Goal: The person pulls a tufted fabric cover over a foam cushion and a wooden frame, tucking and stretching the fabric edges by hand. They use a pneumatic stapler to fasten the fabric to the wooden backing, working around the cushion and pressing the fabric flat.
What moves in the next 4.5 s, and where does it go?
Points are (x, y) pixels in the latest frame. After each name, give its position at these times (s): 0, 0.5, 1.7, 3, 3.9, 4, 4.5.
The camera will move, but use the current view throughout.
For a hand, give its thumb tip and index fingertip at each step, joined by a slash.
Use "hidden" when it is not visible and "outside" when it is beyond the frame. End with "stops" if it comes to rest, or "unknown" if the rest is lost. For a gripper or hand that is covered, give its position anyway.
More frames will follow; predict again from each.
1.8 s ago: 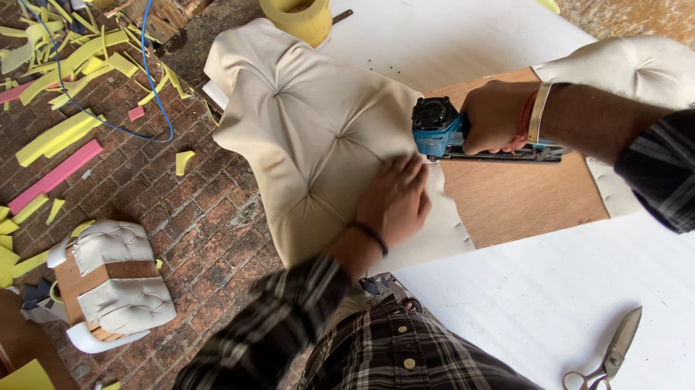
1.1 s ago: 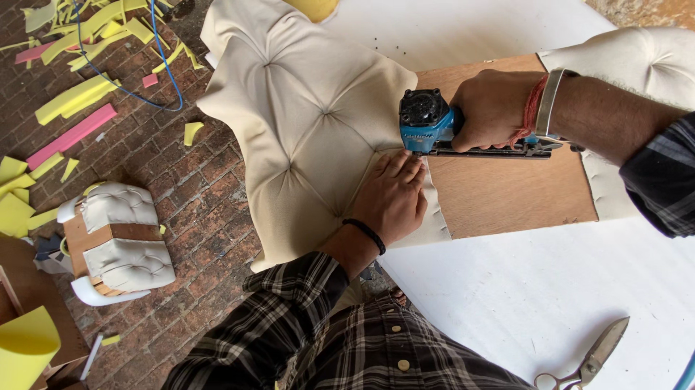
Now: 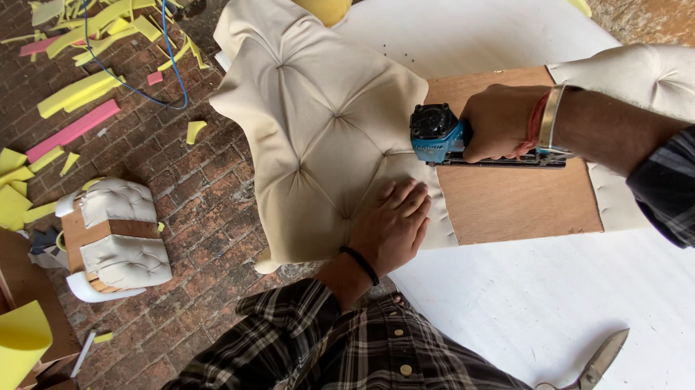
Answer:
blue pneumatic stapler: (454, 139) (444, 168) (539, 101) (539, 101) (463, 59) (452, 53) (451, 72)
left hand: (428, 221)/(425, 199) (431, 220)/(425, 199) (400, 123)/(380, 82) (410, 115)/(402, 73) (423, 109)/(414, 72) stops
right hand: (474, 157)/(496, 158) (470, 181)/(493, 183) (453, 105)/(456, 103) (414, 65)/(426, 47) (466, 92)/(481, 92) (457, 86)/(476, 87) (461, 105)/(484, 107)

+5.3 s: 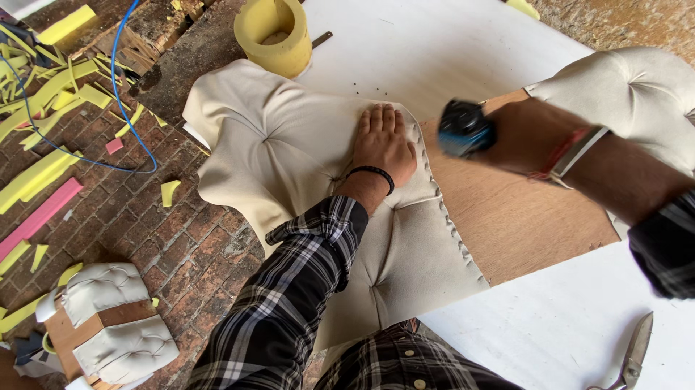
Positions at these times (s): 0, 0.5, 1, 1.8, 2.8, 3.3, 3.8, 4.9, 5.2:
blue pneumatic stapler: (469, 130) (527, 135) (511, 124) (542, 173) (542, 173) (542, 173) (542, 173) outside outside
wooden frame with cream tufted fabric cover: (424, 200) (424, 200) (420, 188) (396, 197) (397, 218) (397, 218) (398, 240) (606, 349) outside
left hand: (409, 143)/(393, 109) (409, 135)/(392, 101) (403, 226)/(380, 181) (326, 223)/(319, 175) (323, 230)/(331, 197) (320, 229)/(328, 199) (320, 333)/(342, 295) outside (465, 357)/(511, 364)
right hand: (476, 157)/(500, 152) (501, 167)/(525, 129) (483, 150)/(506, 124) (377, 237)/(386, 207) outside (437, 334)/(457, 317) (505, 239)/(544, 217) outside outside

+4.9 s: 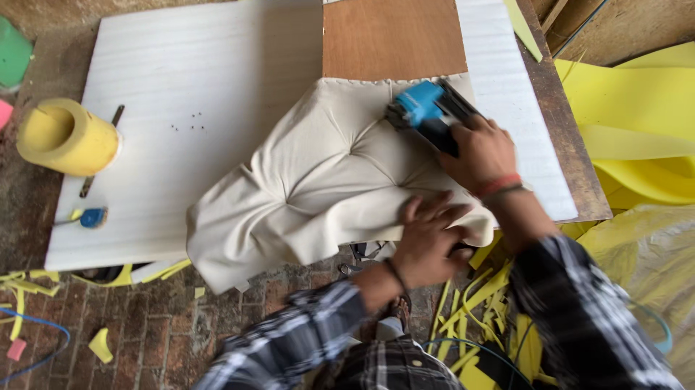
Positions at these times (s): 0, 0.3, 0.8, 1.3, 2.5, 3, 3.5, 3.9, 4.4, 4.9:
blue pneumatic stapler: (437, 115) (420, 138) stops
wooden frame with cream tufted fabric cover: (364, 146) (362, 171) stops
left hand: (458, 247)/(467, 232) (327, 232)/(349, 209) (349, 272)/(360, 263) (401, 196)/(410, 197) (396, 212)/(400, 210) (393, 226)/(401, 219) (396, 248)/(394, 239) (395, 239)/(399, 230) (389, 237)/(409, 198) (391, 243)/(406, 184)
right hand: (445, 156)/(452, 136) (454, 185)/(461, 170) (404, 250)/(402, 250) (406, 237)/(413, 229) (416, 240)/(404, 264) (405, 269)/(391, 291) (407, 258)/(397, 249) (398, 258)/(399, 253) (395, 259)/(391, 267) (393, 233)/(390, 236)

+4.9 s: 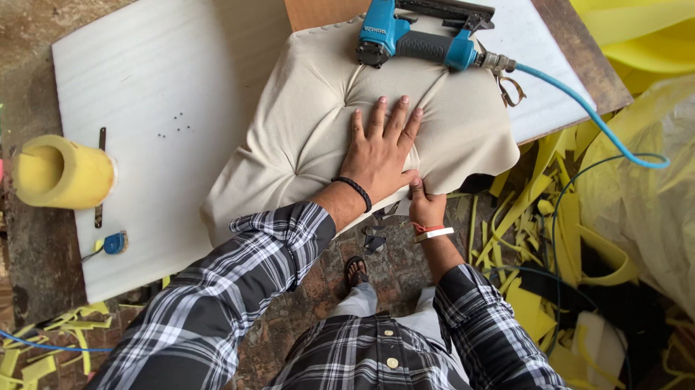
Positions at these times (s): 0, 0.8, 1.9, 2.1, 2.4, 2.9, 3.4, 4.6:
blue pneumatic stapler: (421, 37) (421, 37) (443, 206) (442, 208) (439, 211) (534, 192) (546, 155) (501, 186)
left hand: (414, 177)/(416, 108) (397, 156)/(396, 91) (388, 156)/(403, 108) (387, 146)/(403, 108) (389, 144)/(410, 106) (459, 113)/(462, 67) (476, 135)/(497, 94) (466, 122)/(466, 113)
right hand: (413, 169)/(410, 174) (390, 62)/(396, 20) (435, 224)/(419, 181) (431, 225)/(420, 185) (431, 230)/(420, 189) (482, 199)/(486, 199) (471, 165)/(490, 156) (448, 200)/(457, 197)

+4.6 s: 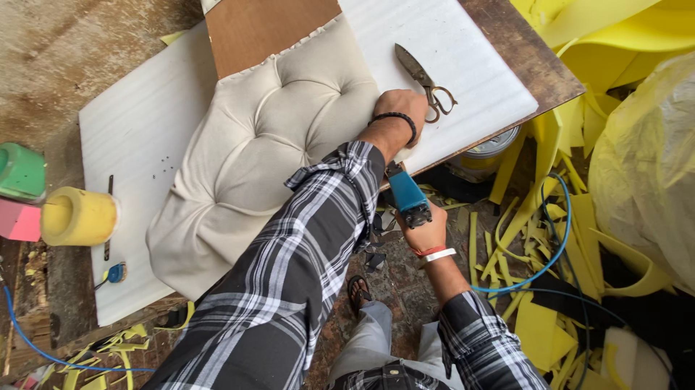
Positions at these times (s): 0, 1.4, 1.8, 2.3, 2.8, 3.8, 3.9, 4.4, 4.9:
blue pneumatic stapler: (408, 197) (431, 152) (429, 133) (438, 129) (433, 130) (416, 146) (425, 150) (420, 95) (374, 69)
left hand: (402, 134)/(403, 125) (376, 126)/(380, 94) (374, 126)/(376, 95) (366, 124)/(365, 93) (360, 118)/(365, 102) (290, 181)/(259, 149) (287, 187)/(256, 154) (320, 121)/(290, 90) (301, 119)/(275, 96)
right hand: (398, 212)/(409, 208) (427, 158)/(413, 163) (424, 142)/(407, 148) (427, 139)/(410, 148) (428, 140)/(413, 149) (408, 155)/(407, 159) (413, 159)/(414, 162) (418, 98)/(413, 98) (361, 82)/(373, 67)

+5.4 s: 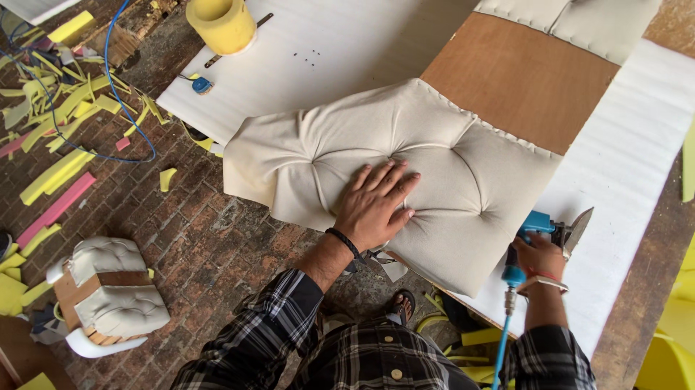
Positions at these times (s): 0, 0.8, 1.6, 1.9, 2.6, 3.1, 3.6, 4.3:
blue pneumatic stapler: (534, 236) (498, 266) hidden hidden hidden hidden hidden hidden
wooden frame with cream tufted fabric cover: (451, 135) (418, 155) (408, 184) (427, 160) (461, 170) (476, 166) (466, 149) (281, 80)
left hand: (411, 212)/(415, 175) (325, 220)/(341, 188) (302, 229)/(288, 236) (303, 233)/(309, 240) (416, 165)/(431, 114) (446, 113)/(423, 115) (400, 126)/(396, 130) (231, 154)/(241, 141)
right hand: (514, 234)/(538, 222) (411, 205)/(417, 181) (366, 202)/(400, 181) (368, 198)/(401, 176) (503, 197)/(578, 221) (541, 178)/(551, 213) (513, 187)/(533, 218) (333, 120)/(389, 95)

